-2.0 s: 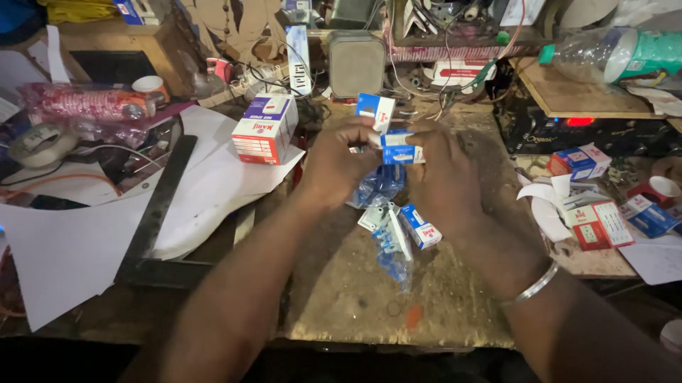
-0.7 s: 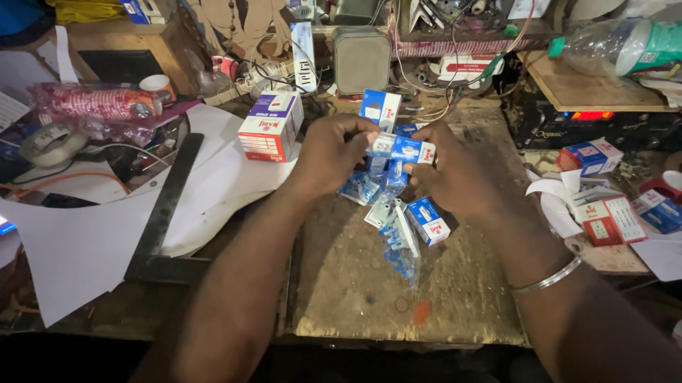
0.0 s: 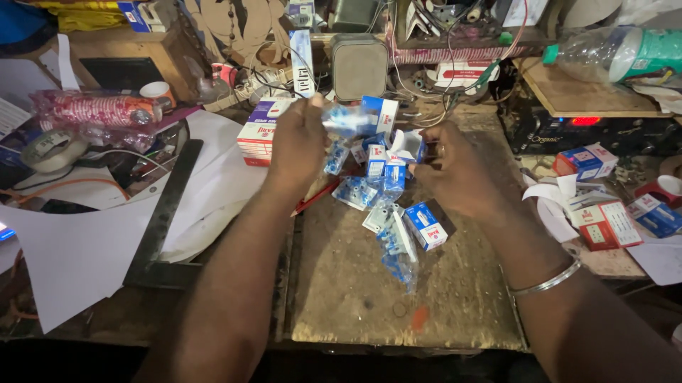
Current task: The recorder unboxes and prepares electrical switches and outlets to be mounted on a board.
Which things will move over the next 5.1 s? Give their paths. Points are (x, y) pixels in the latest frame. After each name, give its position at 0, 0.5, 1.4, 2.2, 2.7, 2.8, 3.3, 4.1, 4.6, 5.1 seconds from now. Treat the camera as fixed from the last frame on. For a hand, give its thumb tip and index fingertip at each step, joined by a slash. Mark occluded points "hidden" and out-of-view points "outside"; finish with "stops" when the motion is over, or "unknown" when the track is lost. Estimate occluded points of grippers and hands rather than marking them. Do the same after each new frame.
small blue and white switch box: (406, 147) (393, 149) (397, 160) (474, 146) hidden hidden hidden hidden hidden hidden
small blue and white switch box: (424, 226) (424, 226) (424, 226) (432, 227) (433, 177) (412, 149) (407, 150) (406, 150) (408, 151) (406, 156)
white switch in clear and blue plastic wrapper: (347, 120) (370, 191) (357, 261) stops
left hand: (321, 98)/(330, 117) (385, 135)/(382, 112) (378, 150)/(374, 144) (428, 237)/(451, 214) (425, 202)/(423, 167) (416, 166)/(396, 136) (400, 139)/(385, 156) (388, 152)/(395, 140) (375, 156)/(397, 140) (384, 147)/(378, 140)
right hand: (412, 168)/(420, 140) (396, 172)/(401, 122) (398, 181)/(398, 136) (468, 151)/(478, 115) (452, 138)/(452, 109) (440, 142)/(436, 110) (409, 172)/(410, 127) (413, 169)/(409, 131) (418, 168)/(413, 134) (410, 174)/(404, 141)

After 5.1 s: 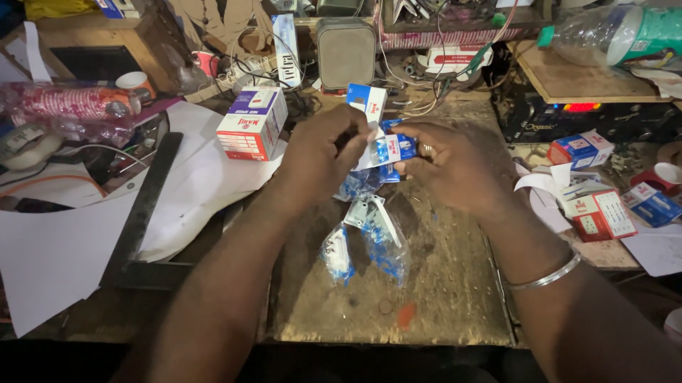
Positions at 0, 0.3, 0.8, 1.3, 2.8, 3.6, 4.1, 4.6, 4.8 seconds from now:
small blue and white switch box: (392, 148) (394, 147) (401, 143) (401, 144) (401, 136) (383, 156) (387, 157) (394, 161) (452, 120)
white switch in clear and blue plastic wrapper: hidden hidden (370, 141) (369, 141) (419, 224) stops
left hand: (369, 138)/(363, 130) (371, 156)/(369, 141) (362, 139)/(357, 149) (374, 153)/(360, 156) (357, 138)/(355, 128) (371, 128)/(366, 125) (365, 141)/(362, 134) (387, 155)/(380, 145) (381, 148)/(374, 113)
right hand: (397, 166)/(391, 131) (395, 167)/(392, 130) (403, 161)/(401, 125) (404, 161)/(403, 126) (401, 158)/(408, 130) (378, 183)/(382, 122) (383, 188)/(386, 125) (386, 182)/(390, 125) (440, 146)/(457, 90)

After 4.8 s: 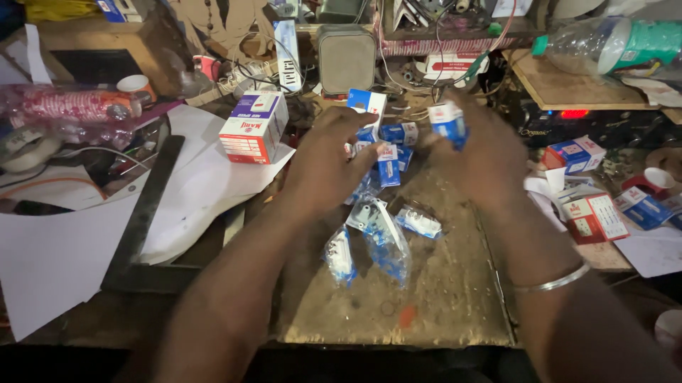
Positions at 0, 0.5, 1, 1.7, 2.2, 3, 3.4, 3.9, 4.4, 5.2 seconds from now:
small blue and white switch box: (448, 122) (531, 144) (604, 213) stops
small blue and white switch box: (388, 165) (388, 165) (388, 165) (377, 154) (371, 145) (375, 146) (375, 148) (377, 147) (379, 143) (391, 134)
white switch in clear and blue plastic wrapper: hidden hidden hidden hidden hidden hidden hidden hidden (346, 154) (391, 198)
left hand: (379, 150)/(372, 116) (343, 128)/(332, 109) (339, 134)/(330, 119) (347, 153)/(354, 139) (360, 136)/(367, 129) (364, 141)/(351, 144) (357, 140)/(353, 132) (358, 162)/(365, 146) (356, 157)/(354, 136) (360, 135)/(352, 132)
right hand: (436, 148)/(452, 94) (533, 158)/(532, 119) (378, 175)/(382, 130) (377, 168)/(380, 142) (374, 162)/(369, 122) (380, 165)/(372, 131) (380, 162)/(374, 129) (378, 166)/(375, 129) (381, 159)/(383, 122) (391, 154)/(395, 119)

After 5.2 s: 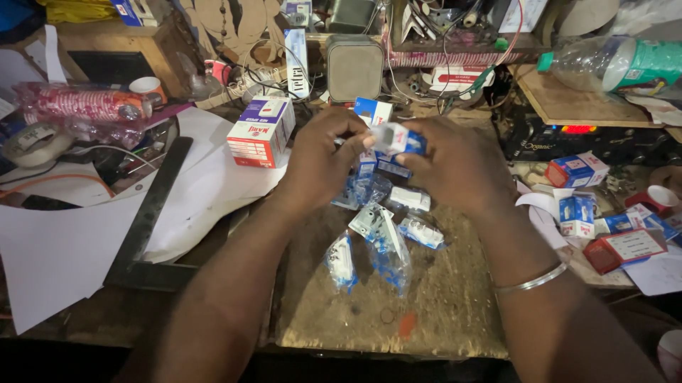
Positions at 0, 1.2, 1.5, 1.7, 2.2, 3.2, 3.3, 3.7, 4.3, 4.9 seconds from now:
small blue and white switch box: (403, 139) (385, 157) (384, 157) (390, 155) (444, 167) (550, 190) stops
small blue and white switch box: (367, 162) hidden hidden hidden (363, 157) (386, 152) stops
left hand: (371, 140)/(363, 137) (370, 140)/(361, 144) (370, 148)/(363, 147) (376, 154)/(372, 150) (365, 173)/(367, 148) (369, 148)/(375, 143) (366, 152)/(373, 148) (356, 155)/(372, 151) (360, 134)/(348, 124) (362, 164)/(356, 158)
right hand: (401, 159)/(406, 125) (382, 178)/(378, 129) (382, 179)/(374, 128) (386, 174)/(383, 127) (492, 150)/(502, 149) (387, 170)/(382, 134) stops

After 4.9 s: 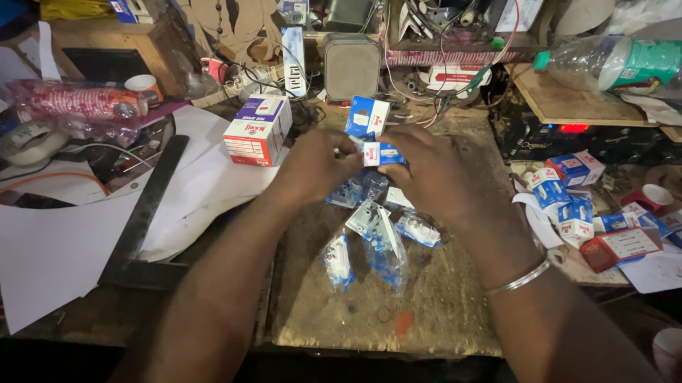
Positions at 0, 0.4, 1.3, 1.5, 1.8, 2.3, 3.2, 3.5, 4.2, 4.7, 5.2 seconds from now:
small blue and white switch box: (384, 154) (382, 154) (393, 176) (393, 176) (393, 176) hidden hidden hidden (385, 173) (382, 162) (383, 153)
white switch in clear and blue plastic wrapper: hidden hidden (364, 142) (378, 161) (381, 147) (379, 153) (391, 161) (405, 151) hidden hidden hidden
left hand: (361, 162)/(355, 156) (361, 156)/(363, 161) (340, 130)/(343, 135) (353, 140)/(353, 137) (359, 137)/(368, 142) (361, 142)/(360, 148) (372, 150)/(378, 154) (372, 156)/(378, 151) (357, 142)/(356, 138) stops
right hand: (383, 171)/(380, 137) (381, 172)/(379, 136) (400, 184)/(394, 142) (380, 175)/(369, 140) (388, 156)/(379, 136) (389, 158)/(377, 143) (406, 129)/(412, 137) (426, 122)/(423, 132) (398, 185)/(399, 164) (389, 179)/(393, 150) (381, 178)/(387, 132)

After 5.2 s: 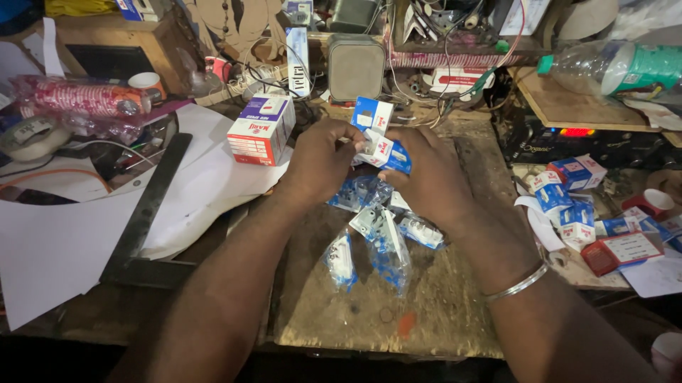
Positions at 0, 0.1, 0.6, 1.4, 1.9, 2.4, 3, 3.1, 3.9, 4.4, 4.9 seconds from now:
small blue and white switch box: (387, 153) (385, 153) (378, 156) (384, 162) (422, 132) (493, 148) (523, 169) stops
small blue and white switch box: (373, 150) (373, 150) (373, 150) (373, 150) (373, 150) (367, 151) (377, 141) (378, 135) (449, 111) (455, 122) (394, 147)
left hand: (360, 145)/(358, 140) (362, 139)/(363, 140) (375, 145)/(366, 113) (370, 146)/(364, 145) (371, 146)/(374, 131) (360, 171)/(366, 138) (374, 157)/(363, 127) (381, 160)/(364, 116) (370, 147)/(366, 130) (377, 158)/(370, 160) (379, 149)/(381, 131)
right hand: (384, 178)/(391, 133) (380, 180)/(387, 130) (370, 184)/(375, 126) (381, 181)/(380, 131) (406, 155)/(426, 101) (488, 155)/(502, 132) (445, 134)/(450, 112) (393, 149)/(401, 107) (441, 135)/(454, 94) (454, 138)/(458, 103) (403, 164)/(392, 129)

